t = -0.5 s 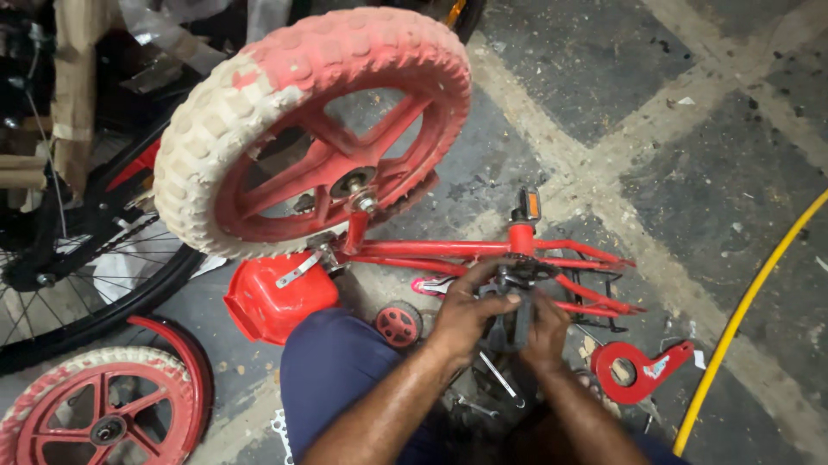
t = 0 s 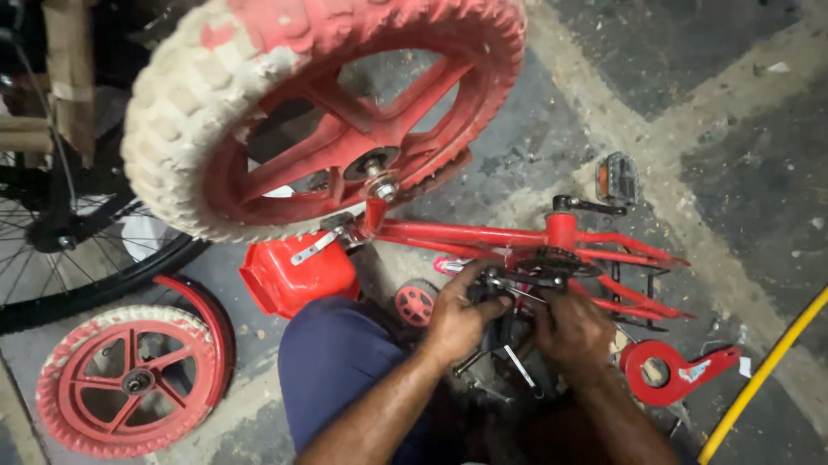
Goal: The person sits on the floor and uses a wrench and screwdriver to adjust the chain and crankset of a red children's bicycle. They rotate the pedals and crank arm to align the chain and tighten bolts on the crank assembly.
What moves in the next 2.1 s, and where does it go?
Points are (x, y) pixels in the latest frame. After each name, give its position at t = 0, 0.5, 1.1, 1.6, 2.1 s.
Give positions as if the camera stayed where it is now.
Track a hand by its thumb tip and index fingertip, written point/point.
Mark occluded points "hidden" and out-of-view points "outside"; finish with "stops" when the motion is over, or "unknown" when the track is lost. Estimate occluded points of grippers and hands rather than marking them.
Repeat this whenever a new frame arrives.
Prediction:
black crankset with pedals: (549, 267) (549, 268) (555, 263) (551, 264) (520, 281)
small steel wrench: (521, 293) (514, 294) (562, 301) (551, 268) hidden
left hand: (508, 307)/(504, 269) (506, 305)/(502, 271) (529, 299)/(529, 253) (543, 301)/(546, 265) (525, 311)/(531, 251)
right hand: (534, 304)/(542, 299) (498, 269)/(501, 257) (573, 327)/(589, 304) (586, 286)/(586, 273) (540, 291)/(545, 272)

